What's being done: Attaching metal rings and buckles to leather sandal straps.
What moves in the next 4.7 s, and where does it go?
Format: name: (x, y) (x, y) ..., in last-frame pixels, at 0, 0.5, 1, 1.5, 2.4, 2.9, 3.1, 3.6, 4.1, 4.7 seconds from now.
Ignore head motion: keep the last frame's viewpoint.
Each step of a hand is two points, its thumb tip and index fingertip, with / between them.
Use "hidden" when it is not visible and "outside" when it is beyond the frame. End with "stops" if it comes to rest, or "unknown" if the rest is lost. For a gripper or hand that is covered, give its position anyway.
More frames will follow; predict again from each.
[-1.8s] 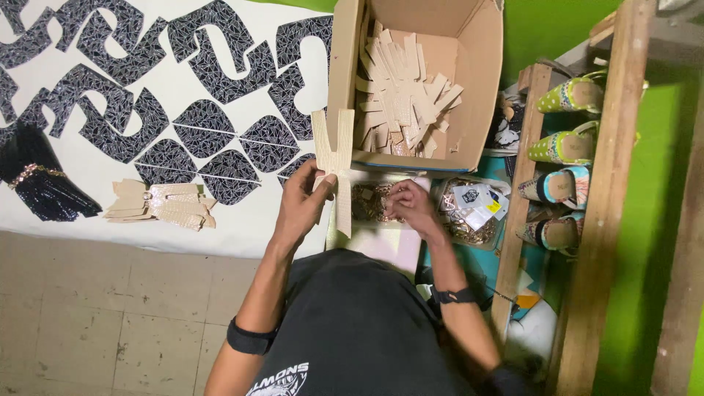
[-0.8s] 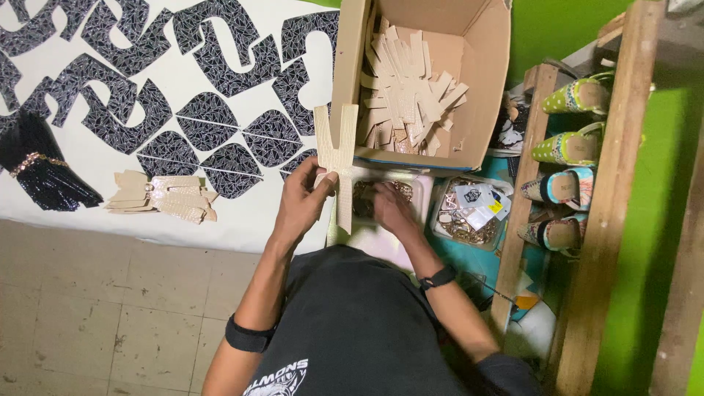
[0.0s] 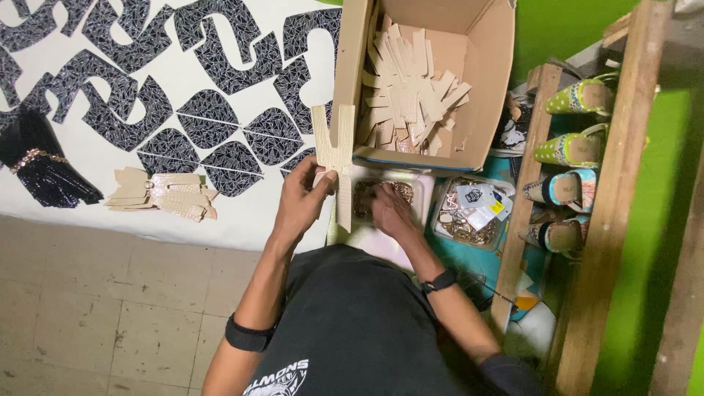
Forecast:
right hand: (377, 209)/(372, 201) (378, 209)/(377, 201) (397, 196)/(393, 189) (406, 199)/(401, 187) (383, 227)/(379, 225) (394, 207)/(389, 199) (390, 207)/(391, 200) (387, 217)/(386, 193) (387, 202)/(389, 187) (397, 195)/(392, 189)

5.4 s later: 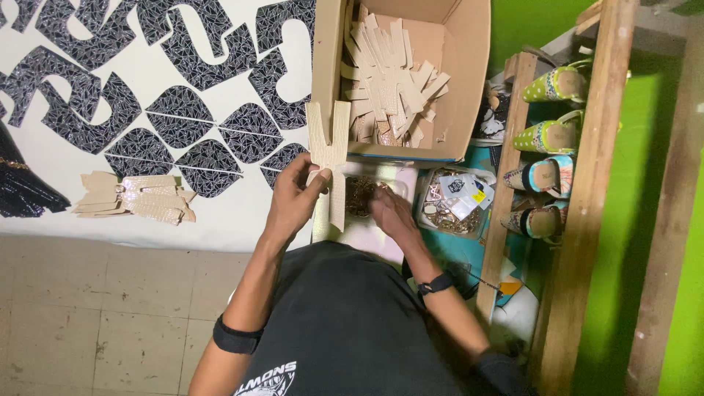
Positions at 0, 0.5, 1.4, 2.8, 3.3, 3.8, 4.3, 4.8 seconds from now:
beige forked leather strap: (329, 163) (330, 162) (331, 164) (363, 192) (366, 198) stops
left hand: (328, 171)/(329, 165) (329, 173)/(329, 167) (330, 174)/(331, 167) (354, 204)/(354, 185) (359, 214)/(360, 189) (362, 214)/(363, 192) (358, 209)/(357, 188) (357, 209)/(356, 188)
right hand: (375, 207)/(376, 203) (374, 214)/(376, 210) (376, 211)/(377, 208) (398, 215)/(396, 197) (376, 205)/(380, 191) (378, 203)/(379, 193) (386, 205)/(390, 191) (390, 215)/(390, 205)

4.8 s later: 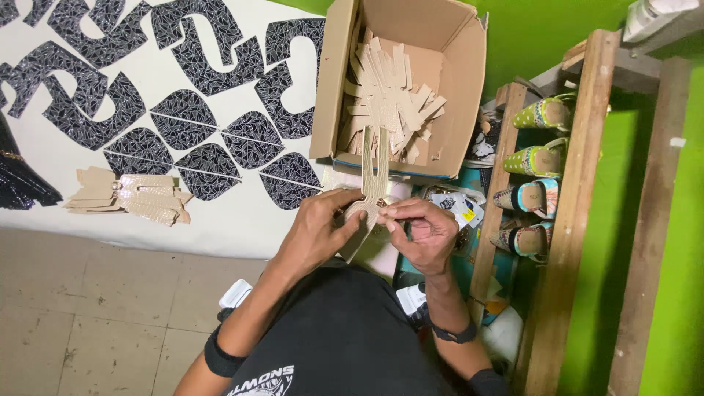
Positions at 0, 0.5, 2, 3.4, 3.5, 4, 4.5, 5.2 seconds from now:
beige forked leather strap: (372, 204) (371, 203) (375, 205) (382, 219) (383, 220) (384, 230) (381, 209) (380, 215)
left hand: (360, 213)/(360, 193) (361, 212)/(358, 191) (369, 219)/(372, 198) (371, 226)/(374, 212) (368, 226)/(374, 212) (368, 234)/(372, 223) (368, 215)/(362, 203) (369, 225)/(370, 205)
right hand: (390, 221)/(392, 211) (392, 216)/(392, 202) (381, 207)/(402, 196) (386, 226)/(395, 207) (394, 223)/(389, 209) (387, 230)/(391, 219) (382, 214)/(405, 207) (383, 221)/(391, 217)

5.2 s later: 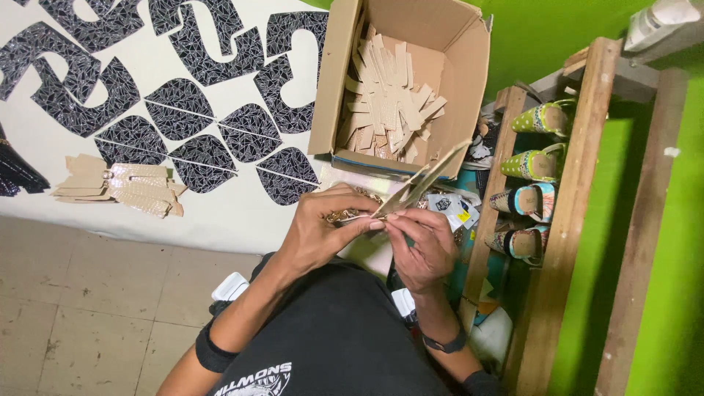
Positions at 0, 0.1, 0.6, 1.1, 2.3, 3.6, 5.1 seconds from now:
beige forked leather strap: (384, 216) (383, 216) (383, 220) (381, 219) (388, 227) (385, 237) (268, 219)
small gold metal buckle: (385, 218) (384, 219) (384, 220) (385, 221) hidden hidden (269, 221)
left hand: (372, 225)/(374, 205) (374, 226)/(376, 206) (368, 227)/(378, 211) (369, 224)/(371, 208) (373, 228)/(382, 220) (365, 239)/(377, 234) (261, 227)/(261, 216)
right hand: (386, 222)/(395, 218) (385, 223)/(394, 219) (387, 226)/(395, 221) (387, 230)/(393, 220) (408, 238)/(436, 208) (389, 269)/(417, 242) (342, 245)/(341, 246)

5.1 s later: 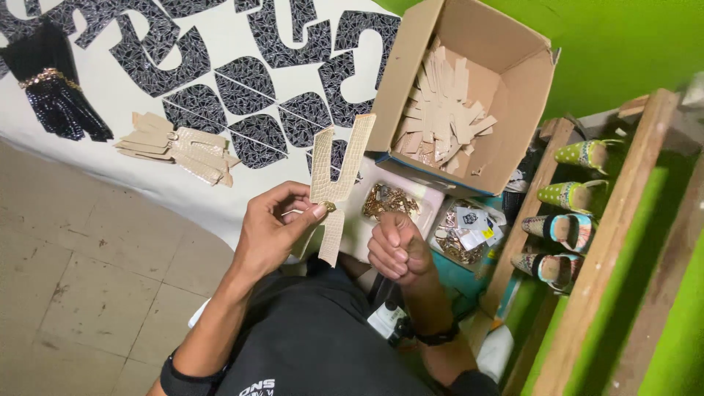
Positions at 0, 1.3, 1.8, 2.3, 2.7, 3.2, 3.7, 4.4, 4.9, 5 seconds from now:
beige forked leather strap: (329, 204) (112, 147) (24, 212) (17, 235) (89, 180) (176, 139) (177, 136) stops
small gold metal buckle: (330, 206) (92, 146) hidden hidden hidden (176, 141) (174, 130) hidden hidden hidden
left hand: (322, 210)/(321, 200) (73, 148)/(80, 135) outside outside (62, 182)/(39, 168) (159, 140)/(160, 135) (152, 141)/(130, 130) (199, 173)/(203, 168) (306, 196)/(305, 199) (326, 201)/(329, 202)
right hand: (402, 243)/(399, 243) (101, 155)/(109, 140) outside outside (86, 178)/(81, 166) (175, 143)/(173, 128) (183, 125)/(183, 117) (265, 203)/(274, 191) (360, 238)/(367, 229) (376, 238)/(382, 227)

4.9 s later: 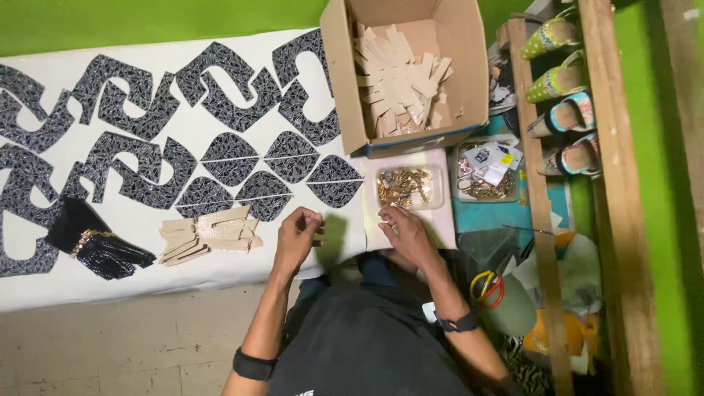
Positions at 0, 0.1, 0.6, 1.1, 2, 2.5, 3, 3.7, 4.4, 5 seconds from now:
beige forked leather strap: hidden hidden hidden (440, 81) (372, 187) (374, 184) (379, 185) (364, 190) stops
left hand: (318, 218)/(319, 221) (336, 212)/(339, 212) (386, 179)/(383, 179) (378, 174)/(378, 175) (367, 194)/(364, 181) (369, 194)/(366, 182) (373, 194)/(370, 181) (360, 200)/(356, 185) stops
right hand: (381, 225)/(383, 214) (394, 217)/(394, 205) (411, 122)/(418, 119) (449, 93)/(456, 67) (438, 188)/(419, 185) (411, 191)/(400, 182) (409, 194)/(399, 186) (417, 183)/(407, 182) (421, 190)/(405, 186) (411, 194)/(405, 192)

